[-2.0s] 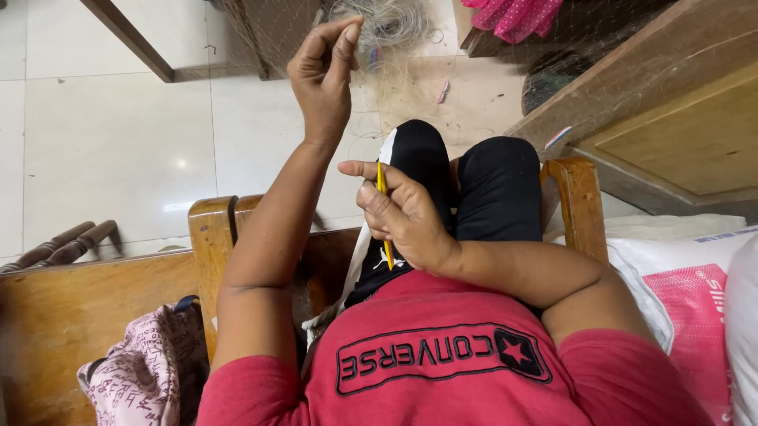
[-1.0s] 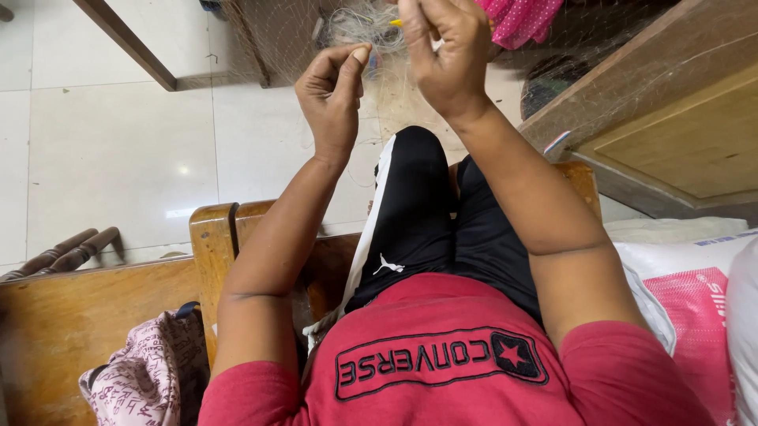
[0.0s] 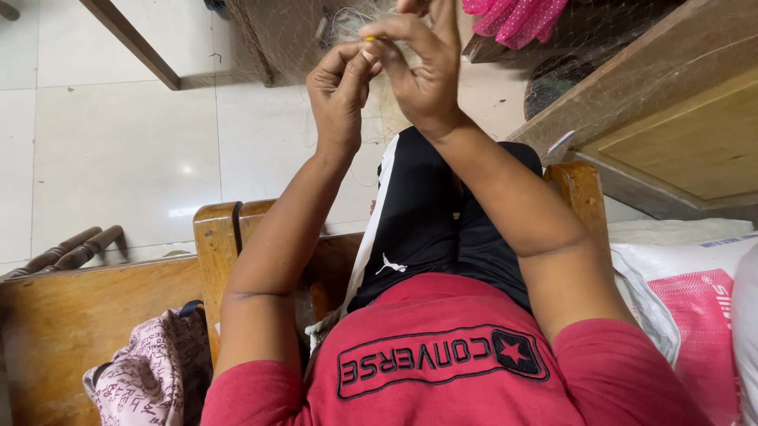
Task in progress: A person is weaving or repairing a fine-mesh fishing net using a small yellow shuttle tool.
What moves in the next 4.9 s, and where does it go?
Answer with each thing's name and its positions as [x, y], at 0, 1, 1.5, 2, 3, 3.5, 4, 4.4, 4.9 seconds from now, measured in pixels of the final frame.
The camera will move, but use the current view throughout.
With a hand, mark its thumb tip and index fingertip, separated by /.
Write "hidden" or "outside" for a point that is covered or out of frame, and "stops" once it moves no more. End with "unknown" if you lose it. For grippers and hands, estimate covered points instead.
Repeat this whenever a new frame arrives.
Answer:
yellow netting shuttle: [381, 38] [458, 184] [467, 157] [428, 27] [364, 32] [500, 125] [508, 145] [457, 168] [453, 55]
fine-mesh fishing net: [388, 59] [394, 61] [396, 64] [392, 60] [384, 58] [403, 58] [410, 69] [420, 76] [411, 80]
left hand: [368, 52]/[379, 56] [373, 51]/[381, 45] [385, 63]/[385, 52] [365, 54]/[377, 49] [368, 51]/[368, 74] [382, 56]/[392, 51] [391, 60]/[397, 70] [404, 72]/[405, 83] [385, 78]/[391, 90]
right hand: [374, 40]/[365, 32] [429, 176]/[423, 175] [418, 147]/[409, 143] [418, 3]/[434, 56] [349, 37]/[339, 16] [513, 96]/[492, 99] [448, 123]/[442, 121] [401, 154]/[401, 124] [428, 31]/[431, 55]

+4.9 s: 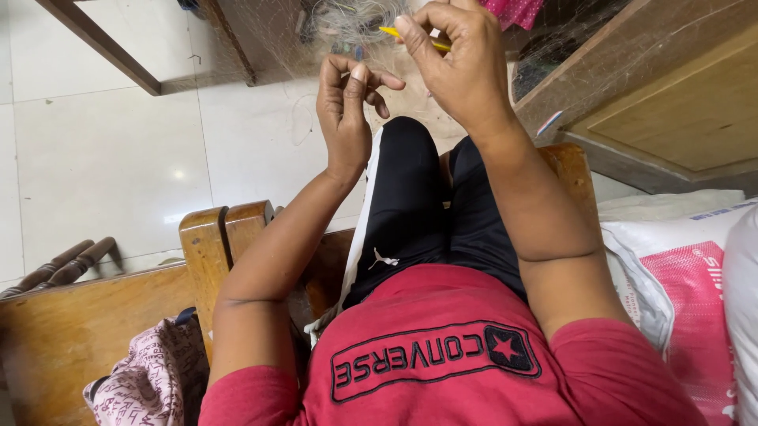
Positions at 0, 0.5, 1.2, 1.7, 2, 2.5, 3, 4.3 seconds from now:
yellow netting shuttle: [424, 40] [424, 50] [412, 54] [398, 57] [394, 51] [418, 162] [433, 155] [404, 84]
fine-mesh fishing net: [384, 69] [384, 74] [373, 74] [366, 68] [367, 65] [374, 73] [372, 62] [375, 67]
left hand: [356, 69]/[364, 80] [368, 78]/[375, 91] [347, 73]/[360, 83] [332, 77]/[342, 84] [329, 73]/[336, 84] [349, 95]/[357, 91] [343, 59]/[372, 29] [350, 68]/[363, 82]
right hand: [396, 17]/[402, 41] [402, 37]/[408, 45] [392, 41]/[400, 45] [399, 49]/[399, 58] [401, 42]/[402, 59] [389, 145]/[369, 135] [401, 137]/[377, 131] [396, 56]/[391, 78]

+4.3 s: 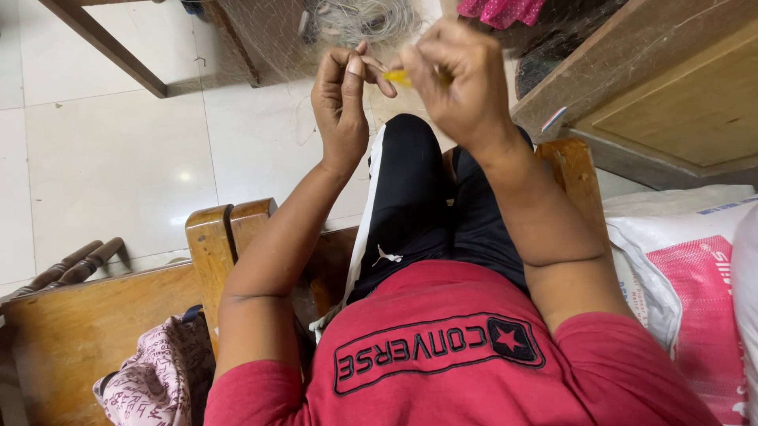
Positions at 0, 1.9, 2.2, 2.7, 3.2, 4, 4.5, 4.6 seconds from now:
yellow netting shuttle: [409, 77] hidden hidden outside outside outside outside outside
fine-mesh fishing net: [379, 62] [375, 43] [373, 42] [380, 37] [379, 13] [391, 24] [416, 25] [426, 26]
left hand: [355, 62]/[367, 76] [361, 55]/[339, 43] [354, 50]/[336, 39] [356, 45]/[352, 41] [357, 30]/[354, 27] [377, 46]/[370, 46] [370, 55]/[378, 33] [379, 50]/[386, 26]

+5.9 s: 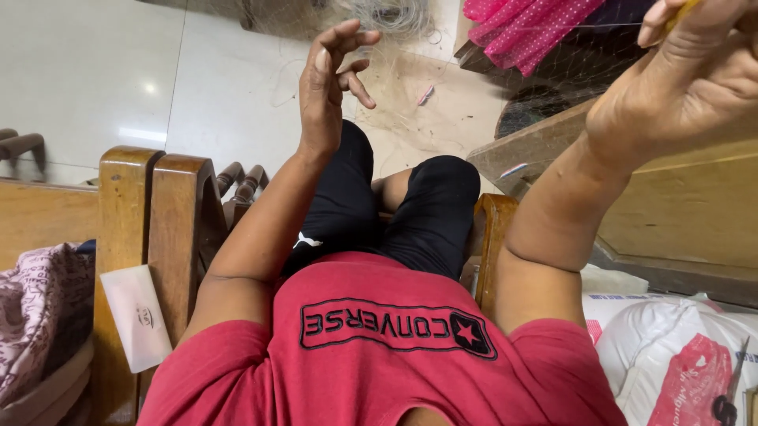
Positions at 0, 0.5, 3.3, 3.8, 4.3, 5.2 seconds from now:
yellow netting shuttle: [683, 12] [686, 28] hidden hidden hidden hidden
fine-mesh fishing net: [388, 50] [388, 50] [342, 56] stops
left hand: [319, 59]/[354, 32] [320, 60]/[350, 43] [286, 118]/[274, 36] [294, 117]/[282, 39] [301, 123]/[289, 43] [304, 125]/[294, 43]
right hand: outside/[677, 31] [717, 22]/[687, 25] unknown

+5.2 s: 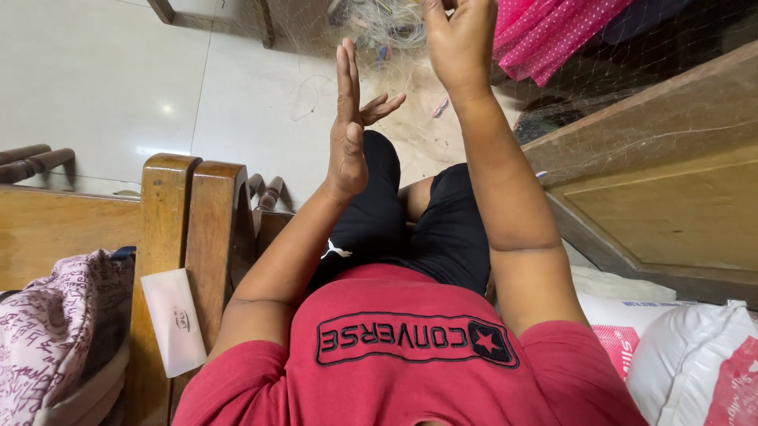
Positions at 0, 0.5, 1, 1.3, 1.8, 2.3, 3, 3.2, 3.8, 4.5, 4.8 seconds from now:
yellow netting shuttle: hidden hidden hidden [665, 20] [504, 102] [456, 29] [427, 18] [433, 27] [416, 30] [537, 37] [496, 31]
fine-mesh fishing net: [391, 64] [400, 63] [425, 47] [428, 45] [444, 46] [423, 54] [409, 52] [406, 52] [406, 38] [423, 28] [423, 26]
left hand: [352, 128]/[340, 53] [372, 120]/[360, 45] [405, 85]/[393, 13] [405, 74]/[389, 16] [428, 57]/[441, 39] [416, 60]/[420, 64] [394, 59]/[399, 60] [392, 55]/[396, 58] [394, 38]/[398, 39] [412, 27]/[413, 30] [412, 26]/[414, 28]
right hand: outside/[430, 5] outside/[444, 19] unknown

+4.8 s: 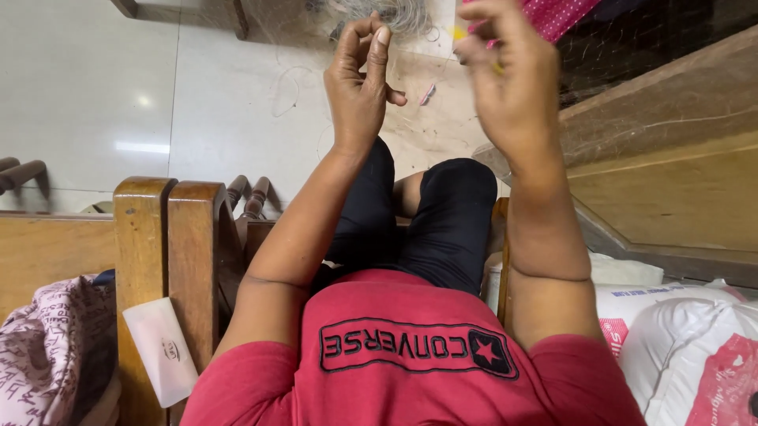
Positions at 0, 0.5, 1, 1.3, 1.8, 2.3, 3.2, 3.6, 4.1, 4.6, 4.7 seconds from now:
yellow netting shuttle: [476, 47] [490, 71] [497, 70] [507, 63] [542, 54] [551, 69] [526, 66] [481, 72] outside outside outside
fine-mesh fishing net: [398, 38] [400, 33] [381, 35] [380, 39] [375, 33] [410, 40] [404, 22] [397, 12] [388, 4] outside outside
left hand: [386, 39]/[388, 40] [379, 21]/[416, 14] [335, 26]/outside [347, 41]/[355, 4] [343, 34]/outside [400, 36]/[399, 41] [391, 24]/outside [382, 6]/outside outside outside outside
right hand: [460, 48]/[463, 30] [459, 66]/[448, 69] [470, 69]/[459, 71] [475, 56]/[465, 62] [505, 38]/[494, 42] [512, 50]/[501, 51] [485, 53]/[477, 53] [445, 60]/[437, 62] outside outside outside

